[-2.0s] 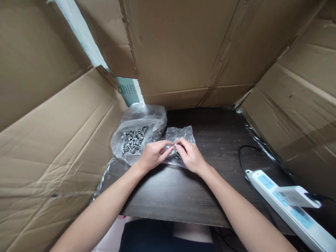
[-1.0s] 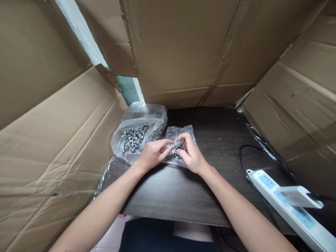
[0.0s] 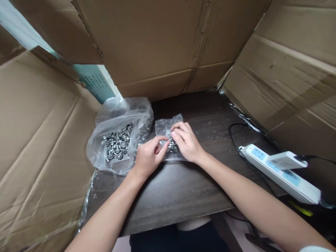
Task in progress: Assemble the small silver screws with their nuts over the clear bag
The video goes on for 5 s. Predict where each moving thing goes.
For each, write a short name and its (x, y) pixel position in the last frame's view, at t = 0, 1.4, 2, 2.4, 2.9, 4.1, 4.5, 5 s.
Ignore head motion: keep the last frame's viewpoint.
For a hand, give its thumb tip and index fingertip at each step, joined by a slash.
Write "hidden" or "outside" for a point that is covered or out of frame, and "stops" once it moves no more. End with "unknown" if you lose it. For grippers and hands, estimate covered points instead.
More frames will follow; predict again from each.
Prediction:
right hand: (173, 134)/(172, 140) (172, 135)/(171, 146) (172, 137)/(172, 147) (170, 139)/(171, 147) (169, 140)/(173, 149) (170, 139)/(173, 148) (170, 138)/(174, 147) (170, 141)/(174, 148)

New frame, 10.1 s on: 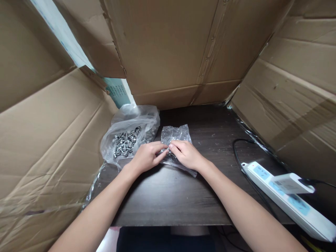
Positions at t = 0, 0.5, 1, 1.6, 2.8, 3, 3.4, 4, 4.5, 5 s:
right hand: (170, 145)/(176, 153) (170, 145)/(175, 154) (170, 145)/(175, 154) (169, 145)/(176, 154) (168, 145)/(177, 155) (169, 146)/(175, 153) (169, 145)/(177, 155) (168, 145)/(177, 155) (171, 149)/(172, 151) (170, 146)/(170, 149)

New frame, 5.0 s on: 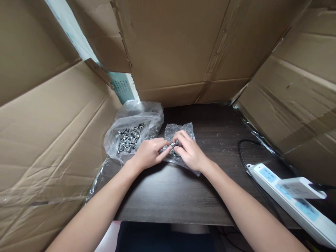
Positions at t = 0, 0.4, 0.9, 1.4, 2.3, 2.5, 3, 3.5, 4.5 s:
left hand: (170, 148)/(169, 148) (170, 148)/(169, 149) (170, 149)/(169, 149) (170, 149)/(170, 149) (170, 148)/(170, 147) (171, 148)/(170, 146) (172, 147)/(172, 145) (175, 146)/(175, 142) (174, 146)/(176, 142)

